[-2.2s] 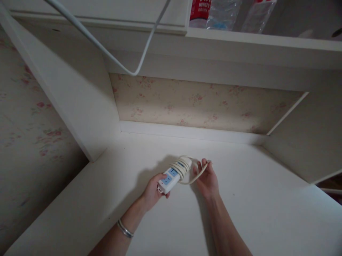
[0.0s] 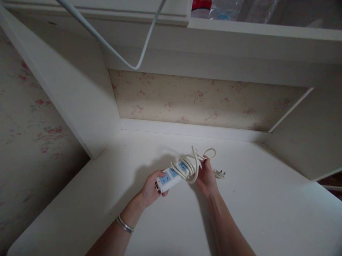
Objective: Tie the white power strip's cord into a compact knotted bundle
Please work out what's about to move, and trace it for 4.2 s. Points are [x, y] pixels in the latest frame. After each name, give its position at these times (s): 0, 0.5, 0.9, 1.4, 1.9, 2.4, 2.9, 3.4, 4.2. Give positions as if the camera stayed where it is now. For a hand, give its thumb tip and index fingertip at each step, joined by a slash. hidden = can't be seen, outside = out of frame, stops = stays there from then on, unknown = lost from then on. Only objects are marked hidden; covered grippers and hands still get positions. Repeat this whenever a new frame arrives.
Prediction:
white power strip with cord: [177, 174] [167, 164] [170, 166] [165, 161] [175, 173] [175, 173] [170, 167] [174, 176] [171, 169]
left hand: [165, 173]/[169, 176] [161, 165]/[164, 167] [160, 168]/[160, 173] [158, 165]/[160, 166] [164, 172]/[167, 176] [165, 173]/[168, 176] [162, 168]/[166, 170] [163, 174]/[168, 177] [160, 169]/[165, 172]
right hand: [208, 159]/[205, 157] [182, 169]/[177, 168] [187, 164]/[185, 164] [199, 161]/[189, 159] [184, 165]/[183, 165] [210, 159]/[207, 161] [179, 171]/[180, 167] [197, 161]/[195, 160] [185, 164]/[183, 166]

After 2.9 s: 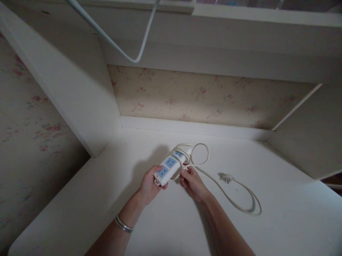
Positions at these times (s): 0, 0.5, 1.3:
white power strip with cord: [172, 165] [175, 175] [172, 167]
left hand: [163, 167]/[167, 169] [164, 173]/[169, 175] [161, 167]/[166, 171]
right hand: [181, 169]/[181, 165] [199, 159]/[197, 159] [187, 162]/[184, 164]

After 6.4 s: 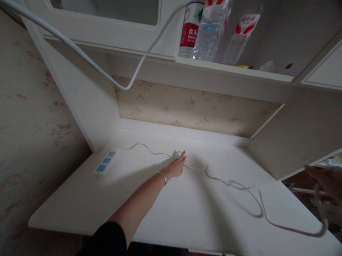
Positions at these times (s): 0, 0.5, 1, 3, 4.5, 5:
white power strip with cord: [106, 162] [106, 161] [105, 161] [100, 163] [101, 156] [102, 156]
left hand: [180, 166]/[187, 158] [179, 158]/[185, 161] [148, 142]/[151, 139] [134, 155]/[134, 156] unknown

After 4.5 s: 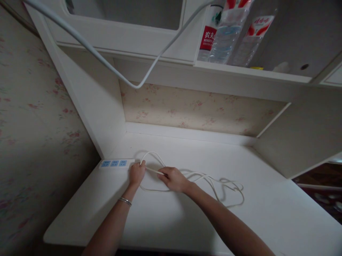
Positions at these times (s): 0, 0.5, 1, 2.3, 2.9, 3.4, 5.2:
right hand: [159, 175]/[158, 178] [198, 155]/[197, 160] [259, 161]/[254, 164] [185, 161]/[185, 163] [224, 158]/[224, 157] [258, 150]/[262, 153] unknown

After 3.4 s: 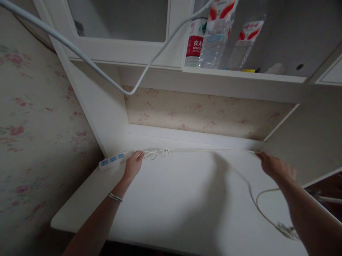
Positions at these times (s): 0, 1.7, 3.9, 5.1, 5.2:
left hand: [142, 155]/[144, 155] [171, 172]/[173, 173] unknown

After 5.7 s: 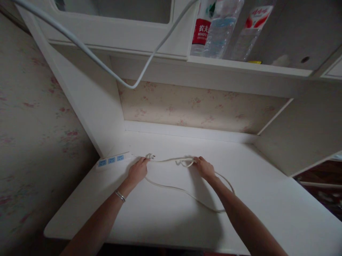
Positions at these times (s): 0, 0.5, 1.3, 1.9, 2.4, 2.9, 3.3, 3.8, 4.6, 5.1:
white power strip with cord: [113, 161] [118, 165] [120, 165] [117, 165] [119, 164] [120, 165] [120, 166] [110, 163] [118, 166] [117, 167]
left hand: [144, 166]/[150, 161] [151, 164]/[152, 159] [152, 164]/[150, 166] [156, 164]/[150, 168] [162, 167]/[164, 166] [174, 168]/[176, 168] [172, 168]/[176, 166] [159, 159]/[161, 160] [171, 156]/[171, 158] [151, 165]/[151, 167]
right hand: [193, 163]/[193, 161] [195, 149]/[199, 146] [155, 165]/[157, 161] [198, 166]/[197, 166] [217, 175]/[210, 169] [186, 166]/[185, 165] [193, 161]/[197, 164] unknown

